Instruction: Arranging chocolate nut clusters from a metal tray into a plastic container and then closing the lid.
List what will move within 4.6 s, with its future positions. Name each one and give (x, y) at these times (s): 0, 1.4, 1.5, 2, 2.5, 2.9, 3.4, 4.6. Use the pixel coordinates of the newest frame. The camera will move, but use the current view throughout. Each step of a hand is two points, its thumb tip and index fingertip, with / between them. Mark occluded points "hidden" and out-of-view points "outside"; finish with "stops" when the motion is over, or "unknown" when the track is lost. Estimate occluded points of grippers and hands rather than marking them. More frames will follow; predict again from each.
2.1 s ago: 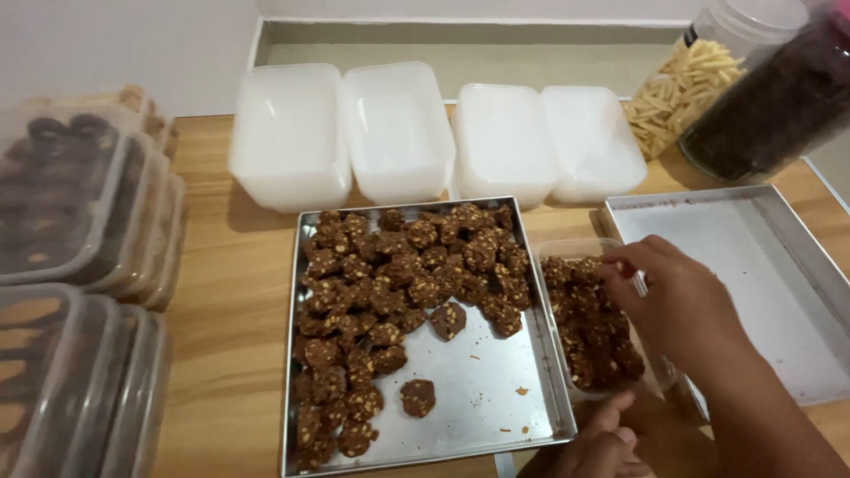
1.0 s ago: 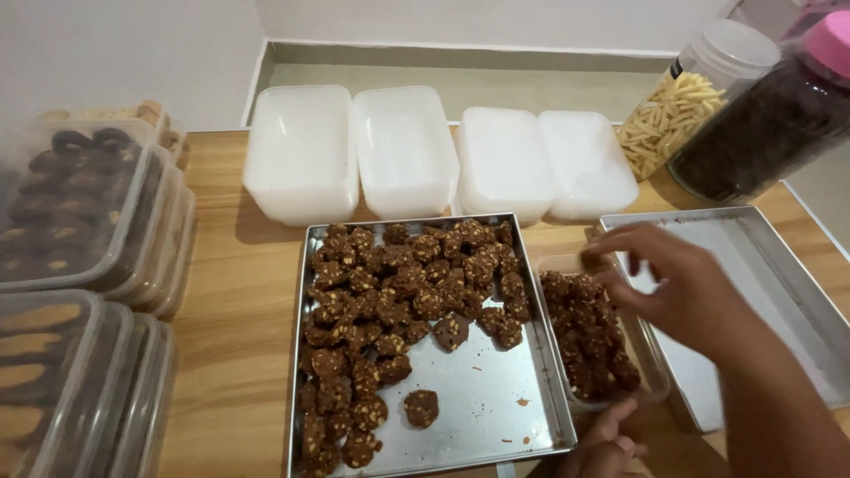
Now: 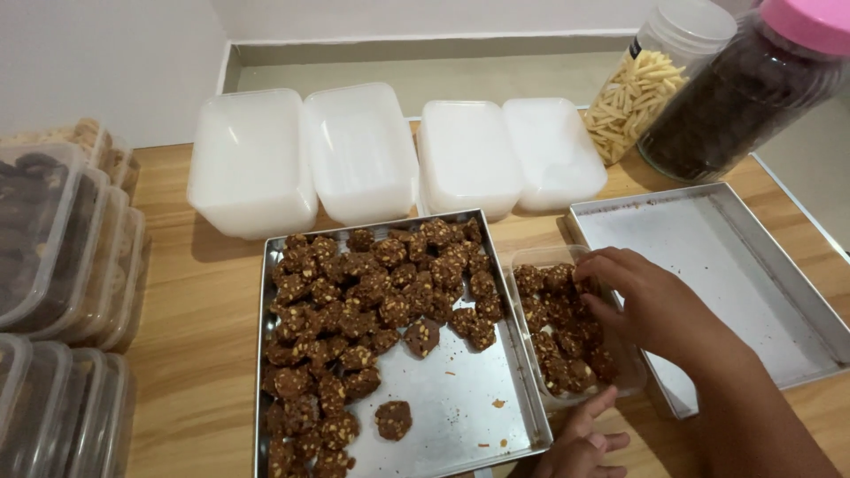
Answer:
left hand: (596, 436)/(609, 392) (599, 440)/(612, 393) (598, 439)/(612, 392) (597, 442)/(613, 392) (598, 439)/(611, 392) (596, 438)/(613, 391) (595, 438)/(611, 391) (599, 447)/(615, 409)
right hand: (589, 302)/(579, 278) (577, 313)/(572, 283) (577, 313)/(568, 284) (594, 294)/(572, 271) (590, 299)/(577, 271) (586, 295)/(583, 285) (571, 301)/(555, 288) (539, 312)/(527, 294)

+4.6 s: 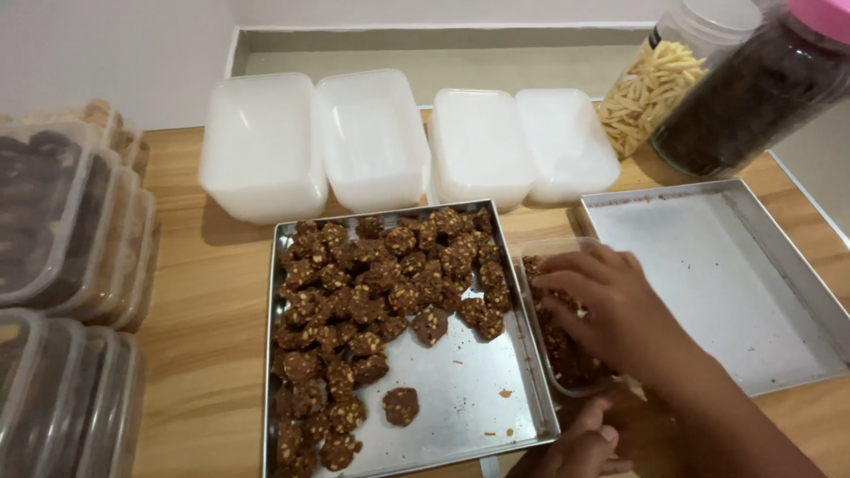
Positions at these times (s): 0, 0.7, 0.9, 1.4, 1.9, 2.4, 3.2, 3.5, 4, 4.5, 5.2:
chocolate nut cluster: (489, 324) (551, 274) (564, 287) (550, 300) (602, 288) (598, 297) (588, 299) hidden hidden hidden hidden
chocolate nut cluster: (491, 275) (491, 275) (491, 275) (491, 275) (491, 275) (491, 275) (491, 275) (491, 275) (486, 271) (532, 266) (540, 294)
right hand: (547, 305)/(535, 287) (549, 304)/(544, 275) (565, 312)/(576, 303) (552, 319)/(545, 294) (614, 307)/(599, 278) (601, 314)/(592, 288) (601, 304)/(587, 292) (574, 302)/(565, 280) (498, 283)/(483, 260) (546, 278)/(541, 263) (548, 295)/(538, 290)

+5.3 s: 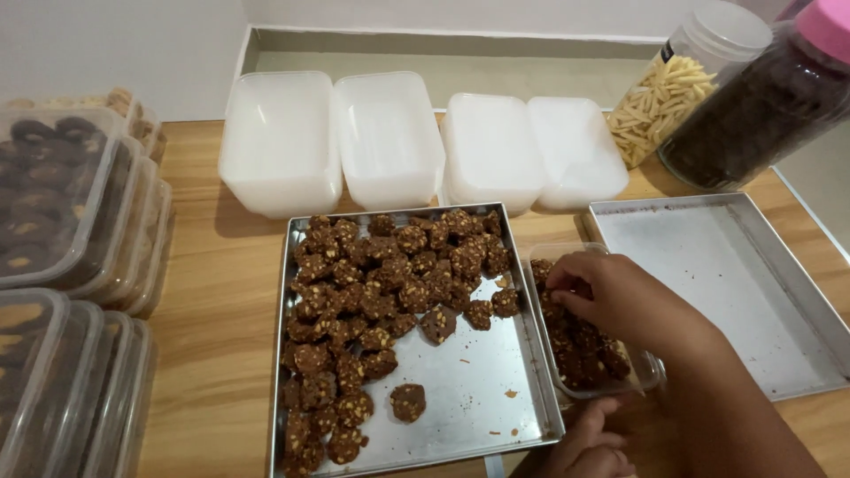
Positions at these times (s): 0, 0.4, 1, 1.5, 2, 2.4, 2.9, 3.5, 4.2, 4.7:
chocolate nut cluster: (506, 303) (506, 302) (506, 303) (574, 273) (583, 303) (579, 305) (578, 305) (580, 309) hidden hidden
left hand: (607, 449)/(627, 406) (621, 470)/outside (611, 458)/(633, 414) (612, 461)/(636, 426) (611, 453)/(609, 411) (616, 459)/(608, 415) (628, 464)/(604, 416) (628, 471)/(609, 420) (612, 462)/(608, 417) (612, 459)/(604, 418)
right hand: (559, 297)/(551, 293) (518, 316)/(509, 298) (509, 321)/(503, 300) (568, 303)/(553, 274) (597, 320)/(570, 291) (595, 325)/(569, 300) (593, 323)/(571, 300) (587, 309)/(593, 314) (578, 303)/(603, 320) (580, 305)/(609, 322)

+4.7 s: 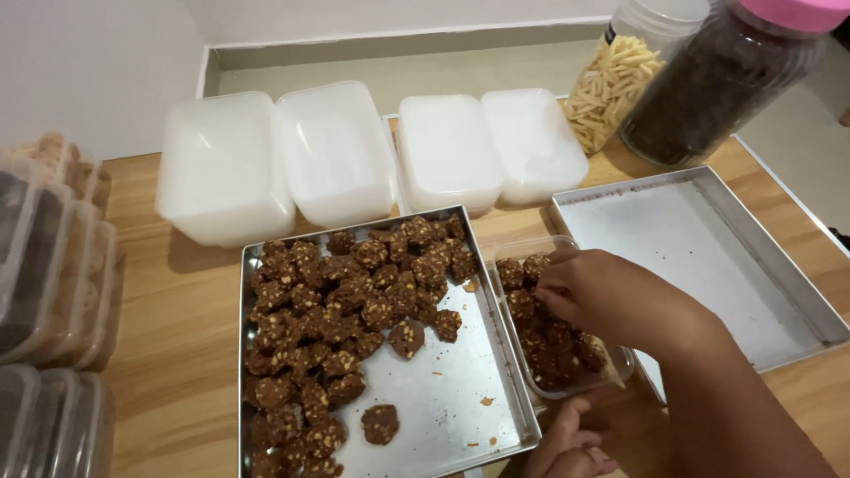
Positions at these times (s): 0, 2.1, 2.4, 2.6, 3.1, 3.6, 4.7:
chocolate nut cluster: hidden (443, 265) (563, 249) (575, 284) (538, 328) stops
right hand: (543, 296)/(572, 310) (456, 282)/(439, 248) (574, 278)/(555, 236) (587, 309)/(569, 270) (545, 352)/(528, 308) (545, 352)/(528, 310) (542, 349)/(546, 332)

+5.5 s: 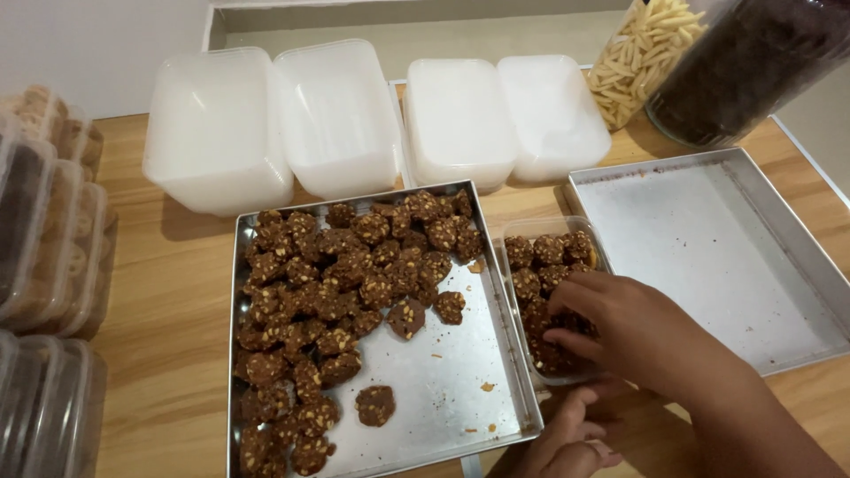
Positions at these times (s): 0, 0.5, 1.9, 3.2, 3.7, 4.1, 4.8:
chocolate nut cluster: hidden hidden hidden (544, 355) (548, 353) (551, 353) (557, 343)
left hand: (602, 444)/(622, 389) (637, 449)/(661, 422) (381, 297)/(395, 265) (519, 384)/(511, 341) (525, 402)/(519, 371) (524, 397)/(528, 364) (526, 404)/(534, 355)
right hand: (550, 336)/(555, 320) (548, 334)/(541, 332) (554, 304)/(552, 299) (595, 331)/(577, 282) (562, 365)/(527, 336) (569, 362)/(547, 353) (566, 362)/(539, 331)

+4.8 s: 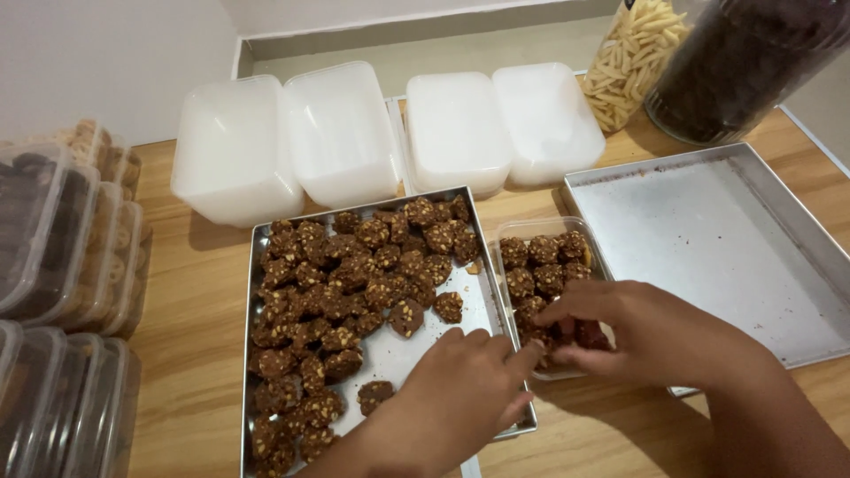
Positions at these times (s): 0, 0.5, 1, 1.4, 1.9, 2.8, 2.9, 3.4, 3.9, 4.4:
chocolate nut cluster: (552, 339) (561, 323) (552, 349) (544, 351) (537, 345) (541, 350) stops
left hand: (524, 399)/(530, 351) (525, 396)/(512, 358) (528, 399)/(519, 364) (532, 407)/(515, 367) (560, 435)/(541, 348) (530, 406)/(484, 358) (509, 383)/(460, 344) (396, 318)/(376, 290) (489, 320)/(469, 277) (538, 345)/(497, 279)
right hand: (560, 357)/(534, 327) (583, 340)/(560, 313) (580, 359)/(551, 343) (569, 363)/(551, 349) (612, 321)/(578, 310) (553, 360)/(539, 349) (550, 357)/(535, 348) (559, 326)/(545, 307) (561, 312)/(563, 270) (578, 314)/(565, 275)

